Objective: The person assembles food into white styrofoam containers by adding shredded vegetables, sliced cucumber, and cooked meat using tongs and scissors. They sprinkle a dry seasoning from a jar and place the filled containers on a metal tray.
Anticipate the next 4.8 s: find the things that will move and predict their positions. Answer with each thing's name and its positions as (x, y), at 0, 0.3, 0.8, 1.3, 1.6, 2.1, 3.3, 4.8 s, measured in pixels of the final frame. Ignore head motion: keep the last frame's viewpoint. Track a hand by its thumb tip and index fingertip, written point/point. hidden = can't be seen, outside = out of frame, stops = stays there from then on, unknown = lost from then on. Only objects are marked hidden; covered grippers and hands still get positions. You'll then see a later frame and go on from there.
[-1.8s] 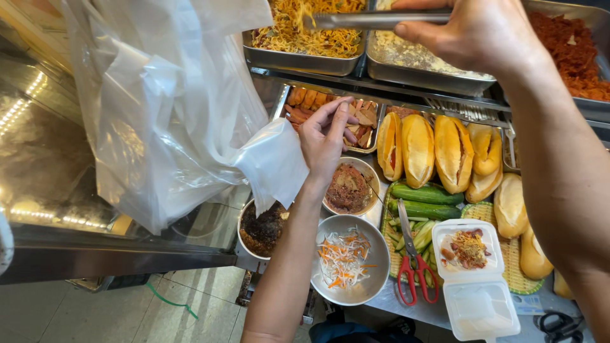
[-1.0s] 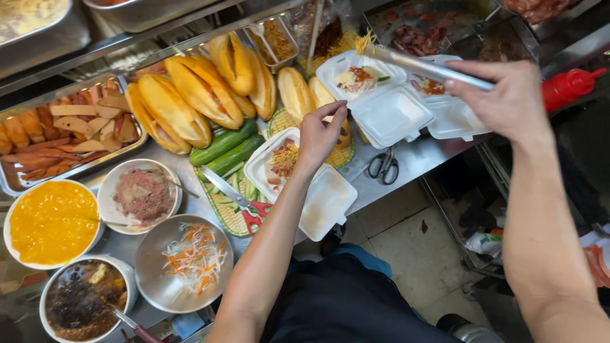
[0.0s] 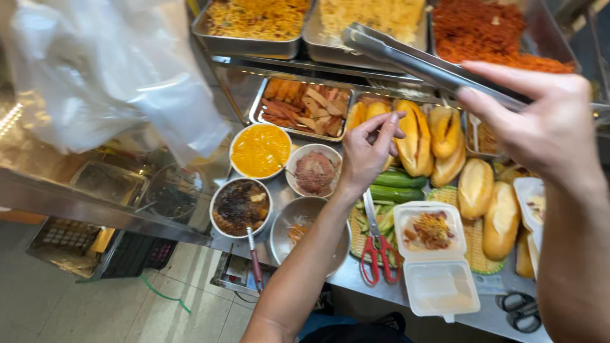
metal tongs: (443, 72) (284, 19) (302, 16) (314, 13) (542, 98) outside (533, 151) outside
white foam container with food: (534, 221) (534, 221) (534, 221) (534, 221) (534, 221) (534, 221) (534, 221) (560, 233)
left hand: (394, 120)/(402, 114) (322, 117)/(331, 118) (327, 115)/(338, 114) (344, 120)/(350, 115) (423, 153)/(431, 151) (557, 257)/(554, 262) (489, 225)/(478, 204) (475, 214)/(464, 197)
right hand: (471, 100)/(475, 74) (309, 29)/(313, 4) (336, 29)/(343, 8) (351, 25)/(356, 5) (559, 121)/(567, 96) outside (523, 154)/(530, 140) outside

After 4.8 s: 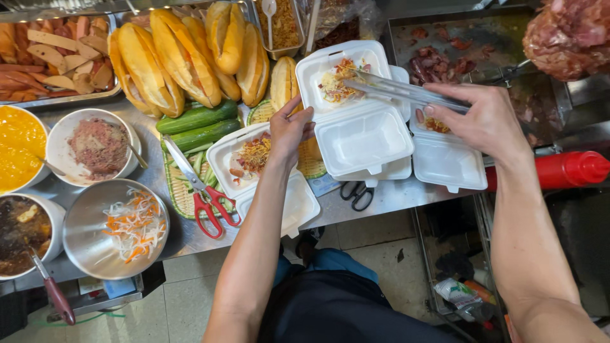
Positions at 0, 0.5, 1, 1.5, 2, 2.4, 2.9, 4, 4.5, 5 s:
metal tongs: (408, 93) (376, 23) (318, 30) (403, 41) (482, 152) (463, 120) (299, 112) (166, 160) stops
white foam container with food: (354, 109) (350, 114) (344, 115) (366, 111) (382, 132) (365, 140) (354, 142) stops
clear plastic seasoning jar: hidden hidden hidden hidden hidden hidden hidden hidden outside (110, 155)
left hand: (311, 110)/(302, 95) (311, 113)/(302, 97) (307, 116)/(299, 99) (322, 108)/(316, 94) (323, 123)/(322, 106) (305, 126)/(301, 111) (187, 118)/(193, 108) outside unknown
right hand: (429, 111)/(430, 85) (392, 44)/(396, 18) (330, 35)/(339, 27) (419, 60)/(422, 40) (486, 172)/(502, 159) (465, 143)/(480, 127) (325, 138)/(328, 125) unknown

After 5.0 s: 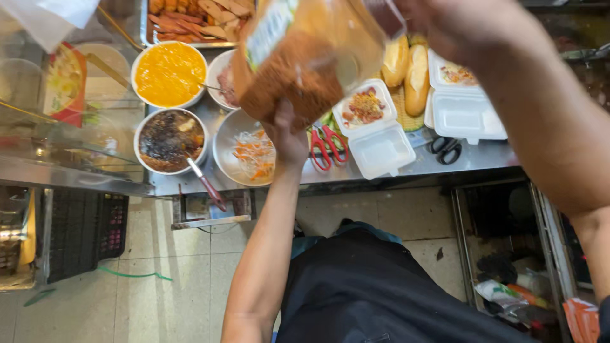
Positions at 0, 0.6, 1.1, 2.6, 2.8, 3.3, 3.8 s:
clear plastic seasoning jar: (310, 57) (321, 221) (341, 196) (319, 161) (323, 155) (400, 117) (423, 69)
pink jar lid: (386, 14) (366, 171) (325, 155) hidden hidden (373, 88) (387, 48)
small white plastic spoon: hidden (318, 224) hidden (365, 105) (379, 91) (432, 128) (487, 45)
left hand: (294, 101)/(267, 73) (288, 203)/(313, 193) (291, 192)/(309, 178) (276, 184)/(302, 164) (279, 177)/(305, 160) (349, 112)/(371, 114) (372, 73)/(389, 76)
right hand: (386, 7)/outside (378, 165)/(344, 161) (373, 206)/(373, 200) (374, 107)/(377, 108) (389, 101)/(390, 100) (446, 124)/(442, 120) (514, 42)/(511, 48)

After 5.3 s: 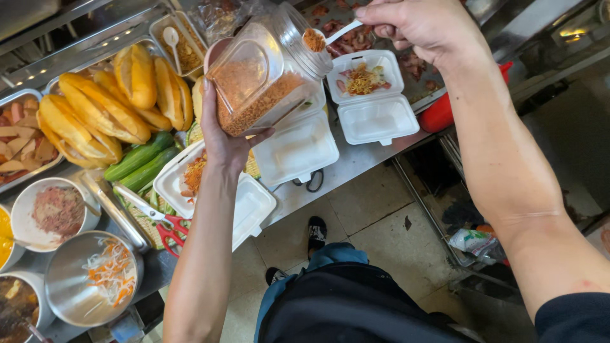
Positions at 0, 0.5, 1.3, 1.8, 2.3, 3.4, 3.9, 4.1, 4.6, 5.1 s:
clear plastic seasoning jar: (267, 73) (279, 72) (302, 73) (288, 69) (272, 108) outside hidden hidden hidden hidden
pink jar lid: (221, 57) (232, 53) (258, 50) (245, 53) hidden outside hidden hidden hidden hidden
small white plastic spoon: (334, 35) (378, 80) (349, 50) (381, 79) (277, 95) hidden hidden hidden hidden hidden
left hand: (203, 87)/(238, 79) (216, 83)/(248, 79) (238, 80)/(263, 75) (227, 82)/(255, 77) (198, 130)/(253, 113) outside outside outside (246, 118)/(250, 118) (255, 108)/(244, 109)
right hand: (363, 15)/(368, 21) (388, 84)/(390, 77) (364, 45)/(365, 43) (389, 74)/(390, 66) (302, 31)/(273, 28) unknown

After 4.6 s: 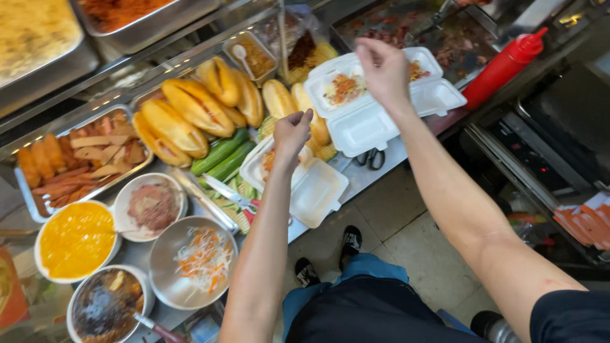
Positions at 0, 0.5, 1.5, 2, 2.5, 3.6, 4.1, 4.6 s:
white foam container with food: (351, 107) (359, 104) (547, 238) outside outside outside outside outside
white foam container with food and sausage: (427, 82) (405, 94) (588, 246) outside outside outside outside outside
left hand: (310, 110)/(308, 114) (309, 106)/(298, 110) (513, 184)/(514, 178) outside outside outside outside outside
right hand: (356, 43)/(356, 35) (417, 80)/(426, 82) outside outside outside outside outside outside

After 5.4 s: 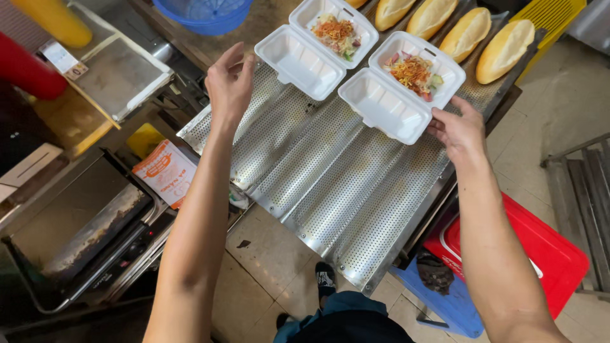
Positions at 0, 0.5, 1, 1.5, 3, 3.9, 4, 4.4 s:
white foam container with food: (316, 46) (316, 46) (320, 46) (329, 52) hidden hidden hidden hidden
left hand: (252, 55)/(238, 43) (266, 121)/(261, 110) (310, 75)/(307, 75) (316, 86)/(293, 78) outside outside outside outside
right hand: (435, 110)/(446, 96) (456, 108)/(488, 95) (429, 112)/(446, 89) (402, 94)/(413, 68) outside outside outside outside

